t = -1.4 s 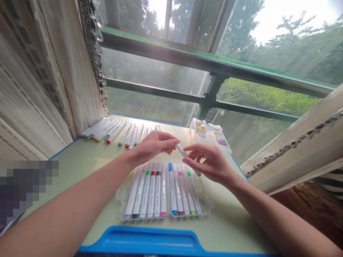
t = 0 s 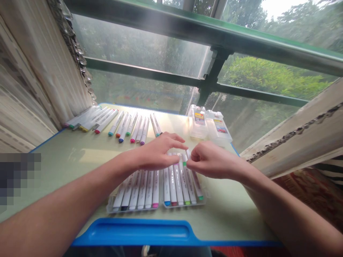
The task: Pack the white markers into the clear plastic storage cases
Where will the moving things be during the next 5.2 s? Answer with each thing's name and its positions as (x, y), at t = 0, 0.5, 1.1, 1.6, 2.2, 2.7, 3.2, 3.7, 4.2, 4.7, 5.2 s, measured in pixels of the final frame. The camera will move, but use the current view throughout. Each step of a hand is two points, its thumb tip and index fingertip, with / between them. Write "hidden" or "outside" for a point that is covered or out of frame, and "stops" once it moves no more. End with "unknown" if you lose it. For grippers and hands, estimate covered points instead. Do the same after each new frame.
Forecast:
left hand: (180, 159)/(190, 152) (179, 163)/(188, 156) (179, 165)/(189, 160) (178, 165)/(193, 161) (177, 165)/(192, 161) (177, 165)/(190, 157) (176, 165)/(190, 157) (178, 166)/(188, 158) (178, 163)/(188, 156) (178, 163)/(192, 160) (178, 164)/(189, 154)
right hand: (190, 164)/(207, 166) (191, 167)/(206, 167) (192, 166)/(206, 169) (195, 174)/(199, 165) (194, 174)/(205, 163) (196, 183)/(205, 164) (196, 193)/(200, 165) (190, 179)/(203, 163) (189, 171)/(204, 163) (191, 177)/(204, 163) (190, 176)/(205, 163)

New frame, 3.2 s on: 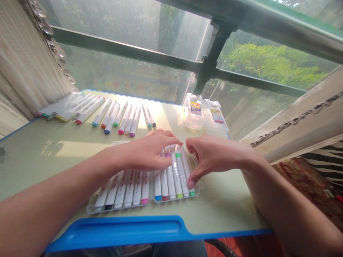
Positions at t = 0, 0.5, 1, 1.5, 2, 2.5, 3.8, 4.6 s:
left hand: (169, 158)/(184, 149) (171, 159)/(183, 150) (171, 156)/(183, 148) (171, 156)/(186, 152) (171, 157)/(183, 146) (172, 158)/(183, 150) (165, 143)/(167, 148) (161, 144)/(158, 150)
right hand: (190, 187)/(194, 158) (184, 172)/(197, 155) (182, 164)/(199, 156) (185, 170)/(199, 155) (184, 170)/(200, 155) (183, 172)/(200, 157) (182, 146)/(187, 152) (182, 146)/(185, 152)

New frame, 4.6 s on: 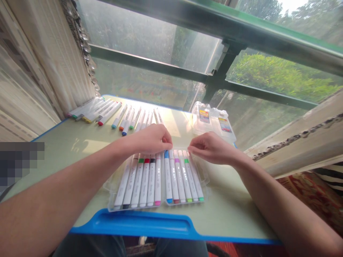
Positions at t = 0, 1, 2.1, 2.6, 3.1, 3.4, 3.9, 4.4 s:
clear plastic case filled with markers: (162, 177) (162, 178) (167, 179) (168, 181) (177, 189) (177, 189) (176, 184) (175, 177)
left hand: (172, 148)/(168, 153) (172, 148)/(170, 152) (173, 148)/(172, 153) (168, 151)/(172, 154) (172, 157)/(176, 156) (169, 164)/(175, 157) (170, 156)/(175, 150) (169, 150)/(172, 145)
right hand: (191, 151)/(194, 157) (189, 154)/(181, 156) (183, 160)/(174, 155) (180, 164)/(169, 154) (180, 164)/(171, 160) (180, 164)/(171, 161) (180, 161)/(174, 159) (179, 161)/(172, 154)

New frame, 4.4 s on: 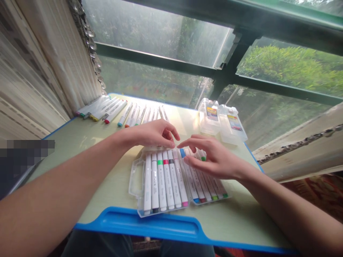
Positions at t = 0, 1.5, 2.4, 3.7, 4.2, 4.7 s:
clear plastic case filled with markers: (182, 176) (188, 180) (187, 183) (187, 178) (185, 174) (188, 174)
left hand: (175, 149)/(179, 143) (169, 151)/(176, 142) (164, 152)/(176, 142) (152, 145)/(162, 150) (156, 145)/(151, 145) (150, 146)/(158, 150)
right hand: (185, 160)/(179, 153) (178, 162)/(174, 155) (171, 164)/(165, 153) (188, 140)/(187, 141) (192, 135)/(191, 139) (193, 134)/(192, 139)

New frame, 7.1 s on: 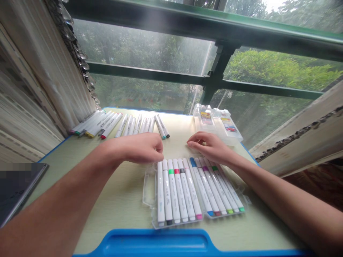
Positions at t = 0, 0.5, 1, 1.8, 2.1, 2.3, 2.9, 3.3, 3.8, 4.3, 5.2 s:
white marker with mint-green end: (231, 188) (231, 188) (231, 188) (231, 188) (231, 188) (231, 188) (200, 157) (192, 154) hidden hidden hidden
clear plastic case filled with markers: hidden (187, 178) (182, 171) (174, 162) (174, 162) (174, 162) (171, 155) (173, 147) (172, 144) (179, 148) (180, 144)
right hand: (189, 144)/(188, 147) (190, 140)/(190, 146) (200, 146)/(212, 155) (197, 137)/(203, 146) (205, 142)/(203, 148) (209, 148)/(200, 146) (202, 131)/(204, 130) (209, 128)/(204, 131) (198, 141)/(199, 133) (198, 138)/(205, 131) (195, 140)/(200, 131)

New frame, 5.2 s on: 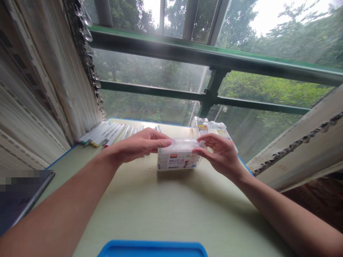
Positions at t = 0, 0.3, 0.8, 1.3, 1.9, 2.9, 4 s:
clear plastic case filled with markers: (178, 156) (181, 161) (187, 155) (182, 150) (184, 153) (191, 151) (189, 152)
left hand: (173, 146)/(173, 154) (172, 146)/(177, 152) (174, 138)/(179, 152) (175, 136)/(180, 142) (178, 137)/(181, 145) (180, 137)/(186, 146) (174, 139)/(181, 147)
right hand: (193, 152)/(198, 144) (193, 151)/(197, 145) (198, 145)/(204, 140) (198, 143)/(200, 137) (201, 138)/(199, 142) (212, 147)/(200, 147) (208, 149)/(201, 149)

